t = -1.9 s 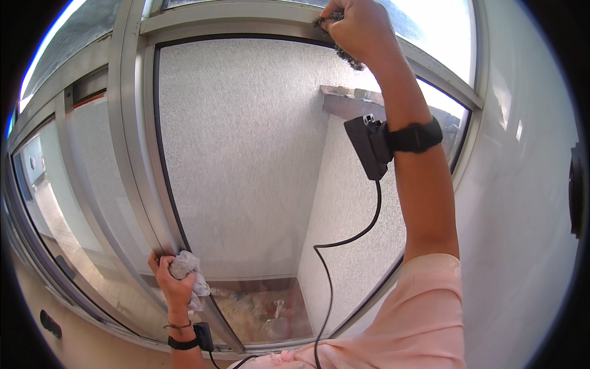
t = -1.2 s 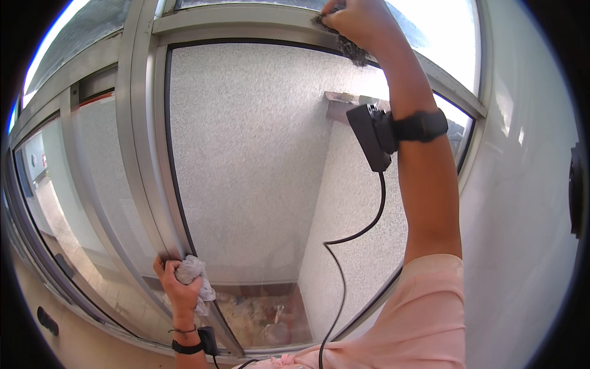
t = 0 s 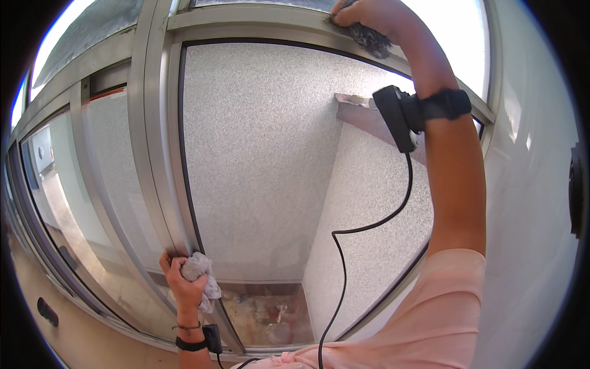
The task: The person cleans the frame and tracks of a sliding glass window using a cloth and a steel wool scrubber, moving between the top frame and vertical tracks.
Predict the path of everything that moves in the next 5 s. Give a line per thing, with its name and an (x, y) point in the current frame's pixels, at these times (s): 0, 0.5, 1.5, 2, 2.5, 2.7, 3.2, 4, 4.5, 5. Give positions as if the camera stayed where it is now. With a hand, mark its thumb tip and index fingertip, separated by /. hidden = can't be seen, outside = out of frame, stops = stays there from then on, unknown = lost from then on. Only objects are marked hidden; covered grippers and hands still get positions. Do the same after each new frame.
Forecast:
steel wool scrubber: (367, 38) (389, 53) (346, 31) (268, 15) (335, 31) (358, 39) (401, 60) (433, 78) (438, 85) (451, 97)
right hand: (346, 25)/(341, 21) (357, 28)/(360, 24) (321, 17)/(318, 17) (276, 18)/(269, 2) (264, 22)/outside (255, 32)/(253, 4) (406, 64)/(404, 37) (413, 49)/(414, 47) (424, 59)/(423, 62) (443, 73)/(447, 75)

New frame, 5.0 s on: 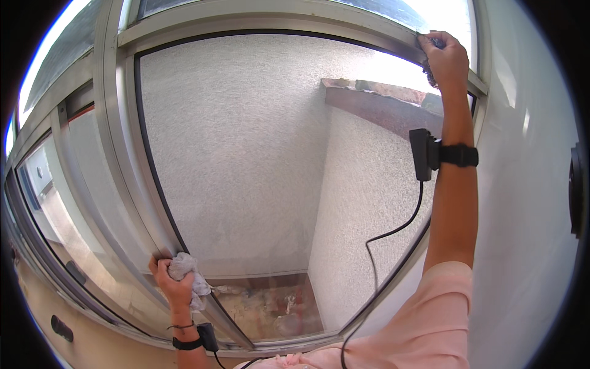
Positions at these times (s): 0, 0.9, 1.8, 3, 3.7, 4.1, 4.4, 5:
steel wool scrubber: (431, 65) (346, 32) (429, 55) (448, 81) (410, 70) (472, 93) (475, 98) (474, 105)
light gray cloth: (187, 273) (183, 272) (181, 274) (178, 273) (176, 276) (175, 272) (172, 270) (167, 270)
left hand: (185, 271)/(172, 266) (182, 272)/(168, 265) (177, 273)/(165, 266) (174, 274)/(162, 265) (171, 273)/(158, 264) (167, 272)/(157, 264) (165, 271)/(155, 263) (161, 269)/(150, 261)
right hand: (418, 38)/(424, 41) (352, 31)/(347, 25) (431, 53)/(431, 43) (452, 63)/(458, 60) (420, 47)/(420, 47) (478, 73)/(482, 75) (485, 79)/(488, 81) (487, 83)/(489, 85)

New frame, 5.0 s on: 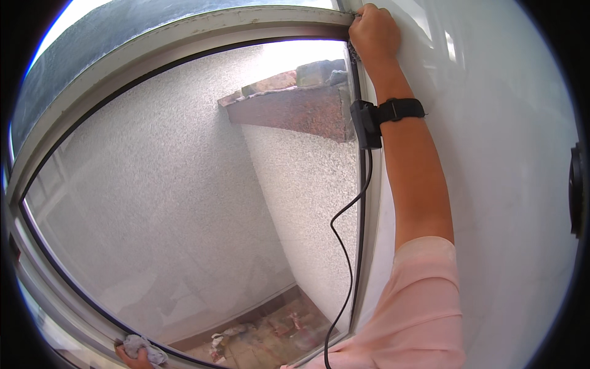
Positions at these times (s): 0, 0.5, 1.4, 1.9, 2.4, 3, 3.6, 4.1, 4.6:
steel wool scrubber: (353, 49) (359, 49) (240, 56) (162, 184) (235, 321) (336, 292) (322, 291) (344, 283) (379, 263)
light gray cloth: (141, 348) (144, 347) (146, 351) (148, 349) (170, 357) (33, 158) (208, 29) (50, 144) (35, 151)
left hand: (137, 349)/(125, 345) (138, 348)/(127, 344) (143, 351)/(132, 349) (147, 347)/(131, 344) (169, 360)/(158, 336) unknown
right hand: (358, 13)/(363, 14) (364, 23)/(366, 21) (234, 13)/(238, 12) (131, 156)/(133, 147) (233, 307)/(230, 302) (343, 279)/(343, 271) (329, 277)/(329, 271) (352, 270)/(350, 265) (388, 250)/(386, 245)

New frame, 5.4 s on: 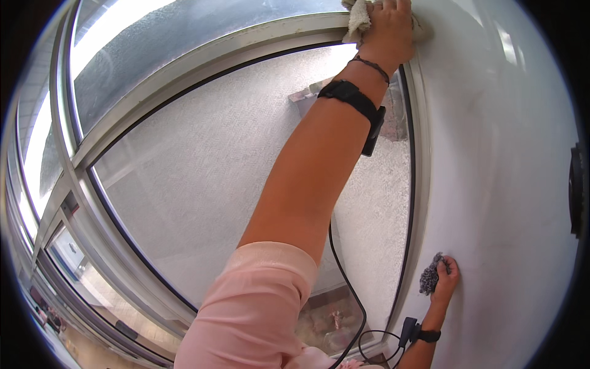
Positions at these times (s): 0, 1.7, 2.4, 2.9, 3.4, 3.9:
steel wool scrubber: (431, 275) (137, 95) (138, 89) (138, 99) (145, 92) (141, 91)
light gray cloth: (364, 20) (458, 253) (457, 260) stops
left hand: (398, 26)/(398, 7) (140, 104)/(143, 80) (149, 87)/(148, 83) (143, 93)/(143, 90) (155, 86)/(155, 82) (152, 91)/(148, 87)
right hand: (439, 263)/(442, 259) (458, 262)/(469, 247) (462, 266)/(472, 253) stops

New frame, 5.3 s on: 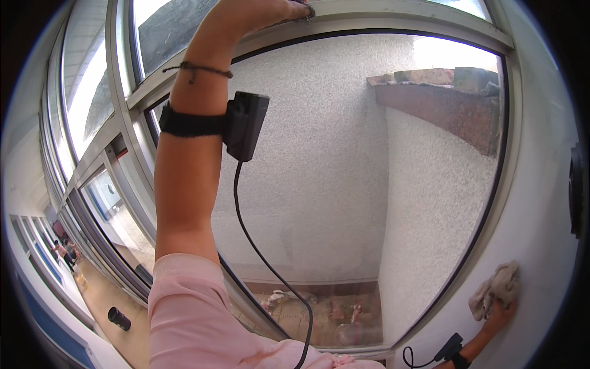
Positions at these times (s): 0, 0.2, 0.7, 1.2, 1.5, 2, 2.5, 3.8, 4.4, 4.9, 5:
steel wool scrubber: (303, 12) (252, 17) (247, 25) (259, 21) (249, 24) (382, 7) (385, 1) (332, 3) (403, 8) hidden hidden
left hand: (302, 12)/(294, 11) (265, 23)/(259, 17) (258, 22)/(258, 17) (267, 15)/(271, 14) (260, 20)/(260, 16) (380, 5)/(369, 2) outside outside (393, 0)/outside (427, 11)/(414, 0) (432, 13)/(421, 3)

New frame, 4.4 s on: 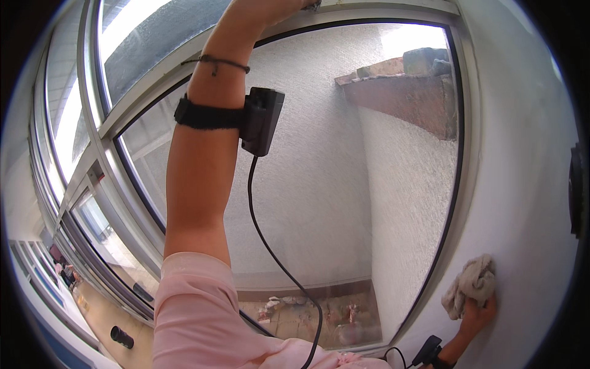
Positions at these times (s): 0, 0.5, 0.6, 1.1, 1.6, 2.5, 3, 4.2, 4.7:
steel wool scrubber: (312, 6) hidden hidden hidden (427, 4) (389, 2) hidden (450, 11) outside
left hand: (300, 1)/outside (339, 1)/outside (344, 2)/outside outside outside outside (437, 1)/outside (442, 6)/(436, 1) outside

